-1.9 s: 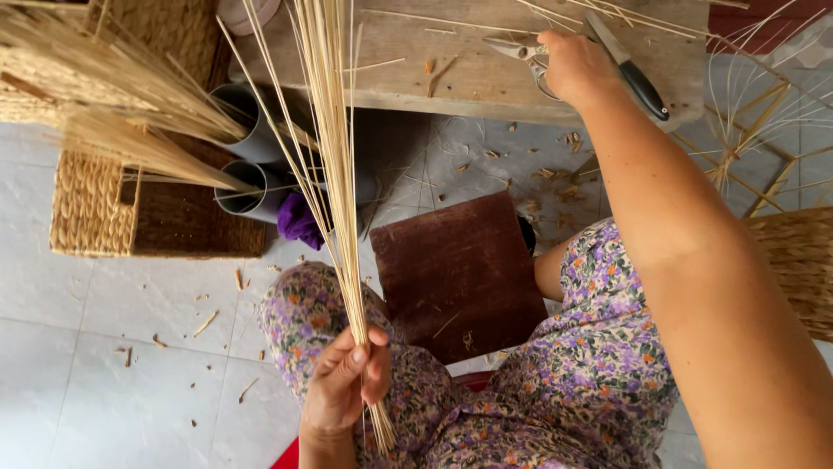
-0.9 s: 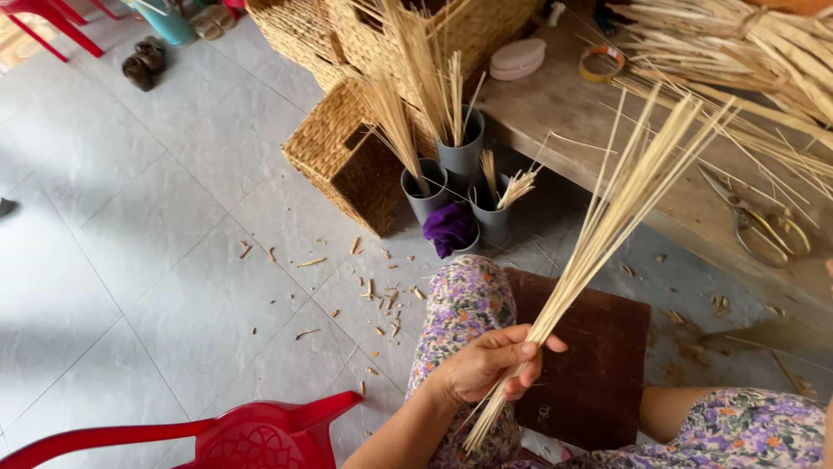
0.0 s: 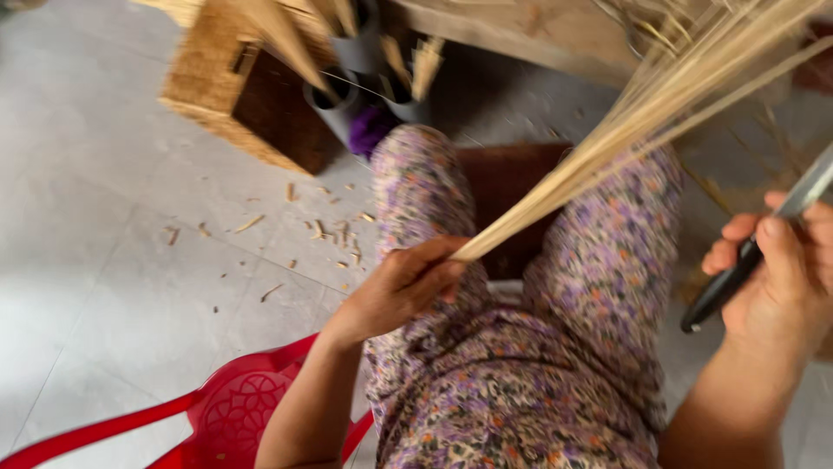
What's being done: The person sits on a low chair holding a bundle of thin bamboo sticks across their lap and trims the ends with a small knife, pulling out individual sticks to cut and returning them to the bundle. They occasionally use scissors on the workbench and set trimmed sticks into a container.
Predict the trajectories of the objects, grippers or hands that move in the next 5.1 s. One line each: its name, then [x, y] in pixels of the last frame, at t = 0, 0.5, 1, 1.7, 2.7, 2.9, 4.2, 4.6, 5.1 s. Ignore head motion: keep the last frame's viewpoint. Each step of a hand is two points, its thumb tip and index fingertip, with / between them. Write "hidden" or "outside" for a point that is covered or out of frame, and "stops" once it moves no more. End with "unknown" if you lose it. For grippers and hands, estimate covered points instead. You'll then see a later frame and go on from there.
bundle of thin bamboo sticks: [592, 163] [557, 268] [548, 268] stops
small black-handled knife: [761, 245] [711, 314] [652, 306] [633, 306] [620, 291] [665, 280] [681, 277] [623, 296] [620, 285]
left hand: [456, 266]/[474, 252] [468, 283]/[473, 266] [491, 284]/[483, 278] [491, 268]/[488, 263] [477, 292]/[479, 288] [463, 292]/[467, 288] [465, 295]/[471, 299] stops
right hand: [770, 227]/[773, 219] [720, 301]/[712, 280] [653, 298]/[643, 272] [633, 293]/[623, 268] [608, 275]/[610, 230] [663, 264]/[673, 215] [679, 265]/[718, 210] [610, 292]/[634, 217] [606, 280]/[624, 218]

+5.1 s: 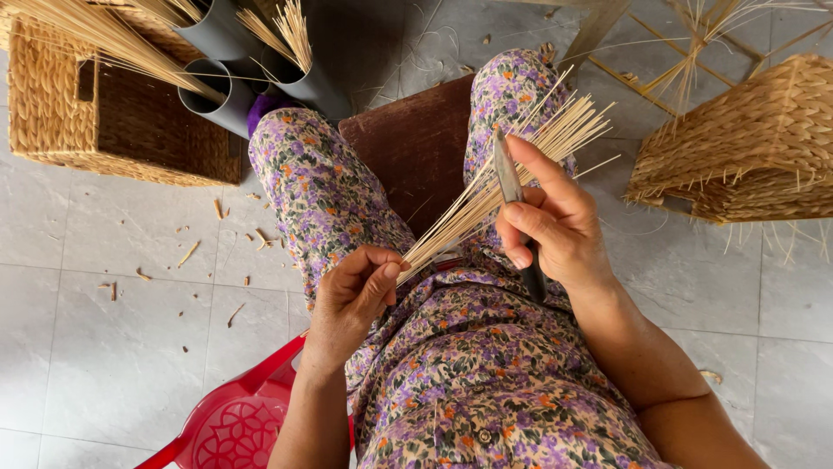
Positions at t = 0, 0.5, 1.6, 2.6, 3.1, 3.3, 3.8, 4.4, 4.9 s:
small black-handled knife: [518, 215] [555, 202] [523, 209] [537, 211] [493, 251] [481, 250] [565, 189] [485, 241] [493, 234]
single thin bamboo stick: [488, 167] [486, 147] [559, 121] [567, 107] [565, 132] [540, 107] [522, 124] [531, 143] [515, 117]
left hand: [392, 266]/[402, 267] [410, 242]/[417, 234] [402, 268]/[403, 268] [417, 264]/[416, 262] [422, 252]/[420, 245] [426, 252]/[419, 246] [406, 253]/[404, 246] [414, 245]/[408, 240] [422, 252]/[423, 249]
right hand: [515, 210]/[515, 139] [555, 199]/[557, 127] [514, 198]/[504, 165] [526, 192]/[515, 163] [475, 248]/[455, 206] [468, 242]/[450, 212] [551, 172]/[542, 126] [470, 235]/[446, 197] [480, 225]/[459, 200]

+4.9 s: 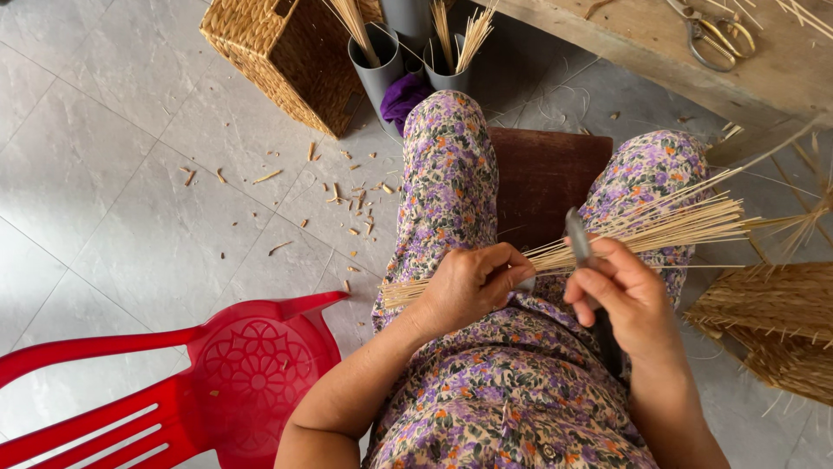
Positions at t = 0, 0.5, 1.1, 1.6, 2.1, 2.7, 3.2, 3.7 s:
bundle of thin bamboo sticks: [562, 255] [562, 255] [562, 255] [562, 255] [562, 255] [558, 277] [579, 300] [572, 306]
small black-handled knife: [592, 289] [681, 289] [598, 285] [655, 299] [608, 288] [570, 290] [576, 322] [570, 326]
single thin bamboo stick: [683, 195] [735, 202] [801, 210] [730, 229] [754, 236] [628, 198] [621, 190] [607, 177]
left hand: [528, 273]/[526, 272] [501, 268]/[504, 268] [497, 286]/[501, 288] [482, 283]/[489, 283] [463, 287]/[468, 287] [425, 249]/[428, 245] [429, 239]/[429, 233] [433, 240]/[435, 232]
right hand: [584, 275]/[573, 245] [677, 259]/[685, 214] [589, 275]/[583, 247] [642, 283]/[656, 229] [599, 272]/[593, 251] [553, 285]/[557, 256] [553, 314]/[564, 280] [550, 320]/[557, 283]

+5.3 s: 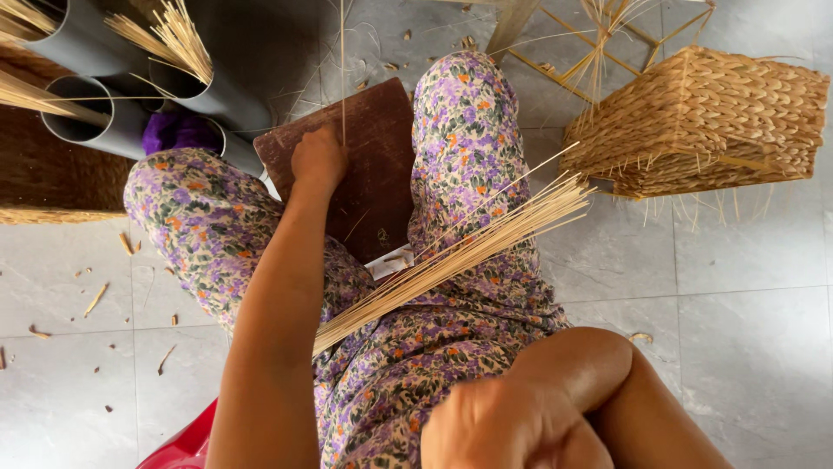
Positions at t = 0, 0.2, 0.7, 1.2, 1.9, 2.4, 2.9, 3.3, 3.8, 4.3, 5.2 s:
small black-handled knife: hidden [587, 305] [622, 215] [509, 264] [523, 233] [541, 248] [454, 279] [434, 290] [503, 228] [496, 229] [553, 148]
single thin bamboo stick: [495, 195] [495, 195] [484, 214] [467, 163] [495, 272] [487, 243] [538, 250] [479, 268] [458, 287] [393, 265] [422, 321]
left hand: [342, 144]/[334, 140] [358, 135]/[346, 121] [404, 267]/[401, 257] [379, 243]/[375, 242] [364, 317]/[362, 319] [341, 317]/[346, 320] [360, 309]/[354, 298] [351, 313]/[354, 308] [352, 314]/[359, 321] [355, 287]/[368, 288] [357, 296]/[369, 296]
right hand: outside [639, 333]/[597, 351] [661, 190]/[639, 172] [505, 247]/[484, 208] [516, 209]/[504, 181] [536, 233]/[514, 187] [439, 267]/[410, 233] [418, 283]/[387, 252] [497, 202]/[487, 170] [490, 208]/[467, 175] [548, 121]/[542, 106]

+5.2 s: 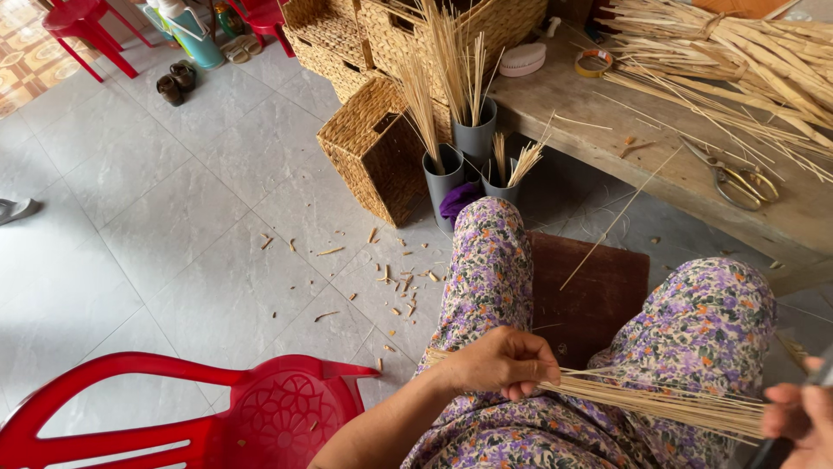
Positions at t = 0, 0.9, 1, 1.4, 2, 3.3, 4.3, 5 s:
small black-handled knife: [800, 417] [647, 406] [637, 406] [800, 412] [676, 410] [621, 403] [670, 399] [659, 413]
single thin bamboo stick: [670, 383] [746, 340] [737, 341] [674, 406] [716, 358] [732, 307] [739, 346] [660, 399]
left hand: [548, 369]/[555, 378] [557, 373]/[557, 383] [559, 375]/[558, 386] [550, 376]/[552, 385] [556, 374]/[556, 383] [583, 366]/[578, 369] [552, 371]/[547, 381] [557, 373]/[559, 379]
right hand: [808, 387]/[806, 370] [637, 392]/[629, 361] [633, 392]/[624, 362] [795, 388]/[793, 357] [674, 385]/[669, 355] [613, 386]/[604, 356] [668, 375]/[659, 354] [657, 381]/[651, 353]

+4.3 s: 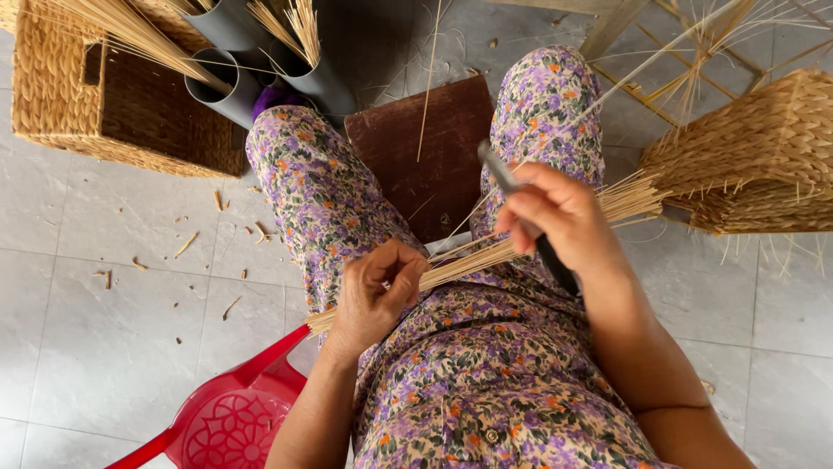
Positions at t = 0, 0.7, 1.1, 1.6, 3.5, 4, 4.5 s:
small black-handled knife: [527, 219] [527, 232] [579, 193] [574, 168] [540, 200] [540, 201] [551, 199]
single thin bamboo stick: [566, 130] [497, 229] [473, 221] [445, 212] [427, 82] stops
left hand: [418, 262]/[418, 273] [426, 257]/[430, 260] [436, 244]/[443, 242] [425, 242]/[432, 241] unknown
right hand: [517, 199]/[504, 182] [514, 205]/[501, 180] [556, 182]/[546, 160] [546, 158]/[544, 133] [532, 166]/[516, 139] [532, 173]/[515, 152] [549, 173]/[532, 153]

